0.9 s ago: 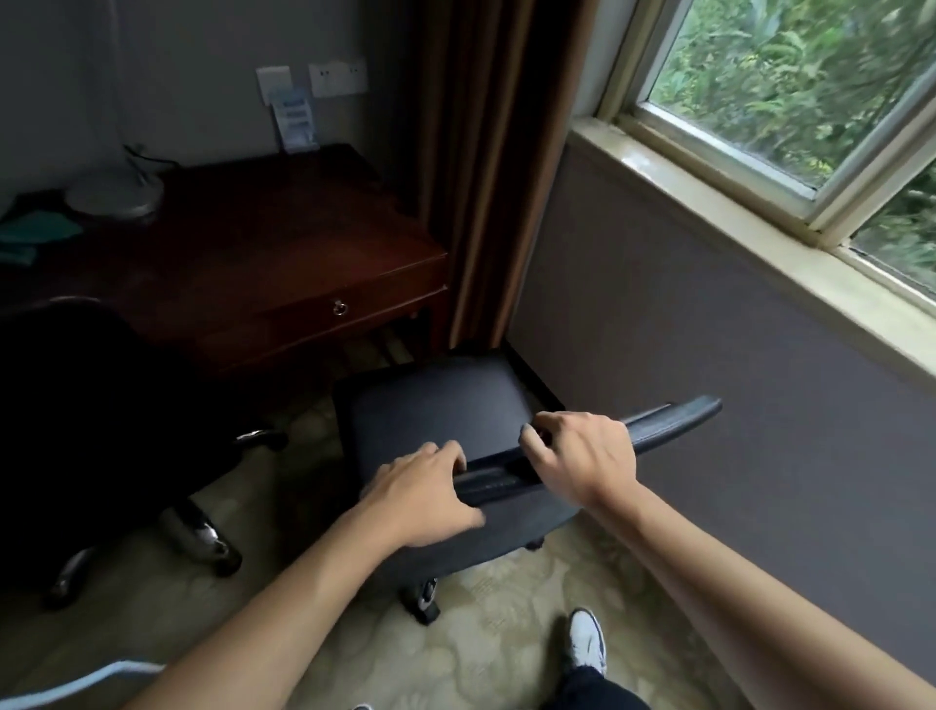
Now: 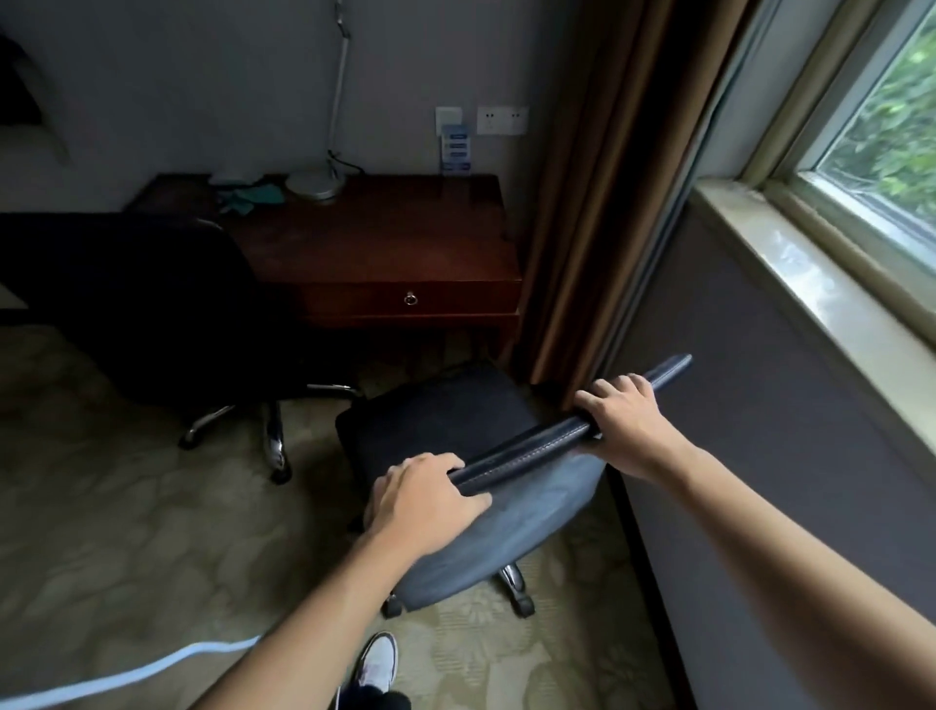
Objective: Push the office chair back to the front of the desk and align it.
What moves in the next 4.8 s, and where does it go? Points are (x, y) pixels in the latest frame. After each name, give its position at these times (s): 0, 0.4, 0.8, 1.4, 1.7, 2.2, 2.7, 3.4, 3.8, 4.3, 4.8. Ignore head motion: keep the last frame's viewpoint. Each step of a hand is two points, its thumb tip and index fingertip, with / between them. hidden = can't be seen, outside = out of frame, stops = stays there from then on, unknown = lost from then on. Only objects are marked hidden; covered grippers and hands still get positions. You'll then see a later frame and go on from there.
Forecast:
black office chair with gray-blue back: (490, 498) (486, 436) (464, 408) (404, 373) (387, 351) (360, 312) (340, 303) (326, 272) (345, 250) (356, 244) (361, 247)
left hand: (491, 492)/(472, 467) (459, 423)/(443, 414) (412, 396)/(397, 384) (372, 356)/(357, 346) (357, 329)/(346, 319) (336, 285)/(332, 272) (307, 278)/(301, 271) (293, 251)/(286, 240) (323, 232)/(312, 221) (328, 238)/(317, 225) (332, 229)/(321, 218)
right hand: (564, 452)/(570, 405) (532, 404)/(549, 372) (488, 383)/(507, 356) (448, 337)/(451, 312) (432, 316)/(432, 297) (407, 279)/(423, 271) (388, 280)/(407, 269) (374, 261)/(386, 247) (394, 227)/(410, 217) (401, 228)/(416, 217) (401, 230)/(417, 216)

